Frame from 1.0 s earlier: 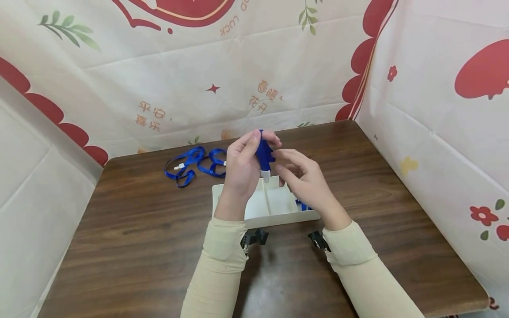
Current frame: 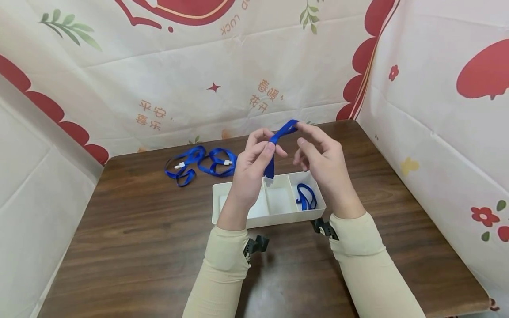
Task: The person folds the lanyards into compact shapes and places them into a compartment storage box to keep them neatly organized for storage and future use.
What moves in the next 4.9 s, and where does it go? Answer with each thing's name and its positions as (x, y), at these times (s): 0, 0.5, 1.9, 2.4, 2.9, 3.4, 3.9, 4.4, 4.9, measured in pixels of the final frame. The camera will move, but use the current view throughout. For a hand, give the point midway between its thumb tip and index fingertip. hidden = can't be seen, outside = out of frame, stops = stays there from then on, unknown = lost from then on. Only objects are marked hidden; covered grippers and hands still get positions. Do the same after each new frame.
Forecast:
blue lanyard with white clip: (274, 144) (265, 149) (264, 154) (252, 155) (260, 158) (264, 152) (258, 152) stops
left hand: (285, 150) (276, 141) (264, 135) (254, 135) (263, 138) (264, 134) (259, 134) (265, 136) (265, 135)
right hand: (304, 134) (282, 174) (297, 165) (271, 189) (298, 169) (296, 168) (284, 173) (279, 173) (277, 176)

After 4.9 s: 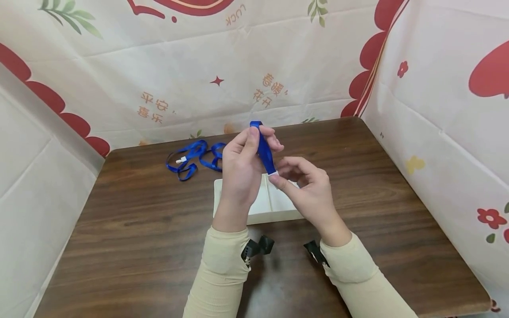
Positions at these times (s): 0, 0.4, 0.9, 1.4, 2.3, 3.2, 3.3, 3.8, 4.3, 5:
blue lanyard with white clip: (264, 149) (261, 151) (259, 147) (259, 149) (252, 141) (255, 144) (256, 144) (249, 142) (262, 149) (270, 156)
left hand: (271, 131) (267, 130) (265, 135) (268, 134) (260, 130) (267, 134) (267, 134) (261, 127) (270, 134) (272, 146)
right hand: (281, 173) (276, 181) (276, 184) (274, 183) (272, 184) (274, 181) (274, 182) (272, 185) (278, 178) (279, 176)

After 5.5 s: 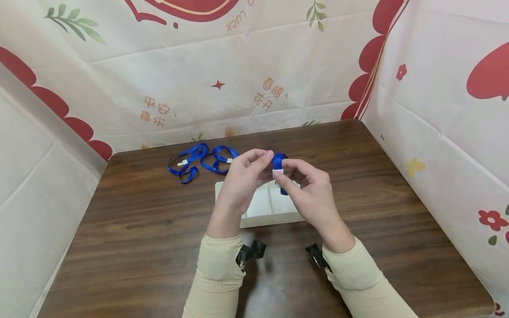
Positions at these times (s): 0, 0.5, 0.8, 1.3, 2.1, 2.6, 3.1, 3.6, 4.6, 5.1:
blue lanyard with white clip: (279, 166) (258, 164) (251, 152) (252, 150) (241, 150) (243, 153) (244, 154) (251, 149) (256, 146) (253, 139)
left hand: (280, 156) (265, 137) (252, 124) (261, 133) (238, 123) (239, 117) (242, 119) (252, 121) (258, 128) (248, 118)
right hand: (285, 172) (270, 192) (269, 195) (270, 187) (271, 189) (276, 194) (275, 198) (277, 194) (292, 174) (287, 180)

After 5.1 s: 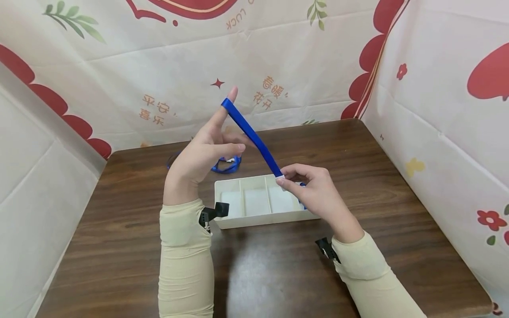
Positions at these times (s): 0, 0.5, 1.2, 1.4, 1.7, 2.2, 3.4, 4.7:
blue lanyard with white clip: (253, 138) (254, 138) (252, 144) (253, 146) (268, 160) (291, 170) (290, 177) (296, 160)
left hand: (248, 117) (248, 116) (252, 120) (254, 126) (275, 142) (301, 157) (306, 162) (301, 165)
right hand: (286, 179) (287, 181) (288, 181) (290, 177) (298, 164) (304, 153) (298, 162) (302, 159)

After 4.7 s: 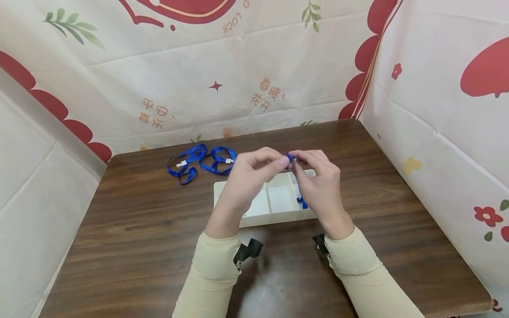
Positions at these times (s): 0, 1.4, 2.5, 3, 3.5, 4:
blue lanyard with white clip: (292, 160) (271, 153) (267, 156) (266, 156) (268, 154) (271, 150)
left hand: (297, 164) (279, 136) stops
right hand: (298, 158) (280, 171) (278, 177) (279, 177) (281, 174) (284, 171)

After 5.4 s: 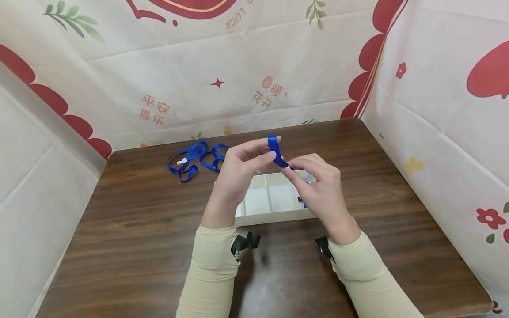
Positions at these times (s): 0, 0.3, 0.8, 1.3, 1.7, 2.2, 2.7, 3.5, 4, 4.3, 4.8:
blue lanyard with white clip: (276, 153) (278, 155) (284, 161) (283, 167) (280, 167) (286, 161) (285, 162) (282, 162) (281, 160) stops
left hand: (285, 147) (287, 149) (292, 160) (284, 159) (283, 159) (293, 162) (294, 164) (290, 156) stops
right hand: (292, 168) (294, 167) (300, 160) (291, 166) (290, 168) (295, 165) (295, 164) stops

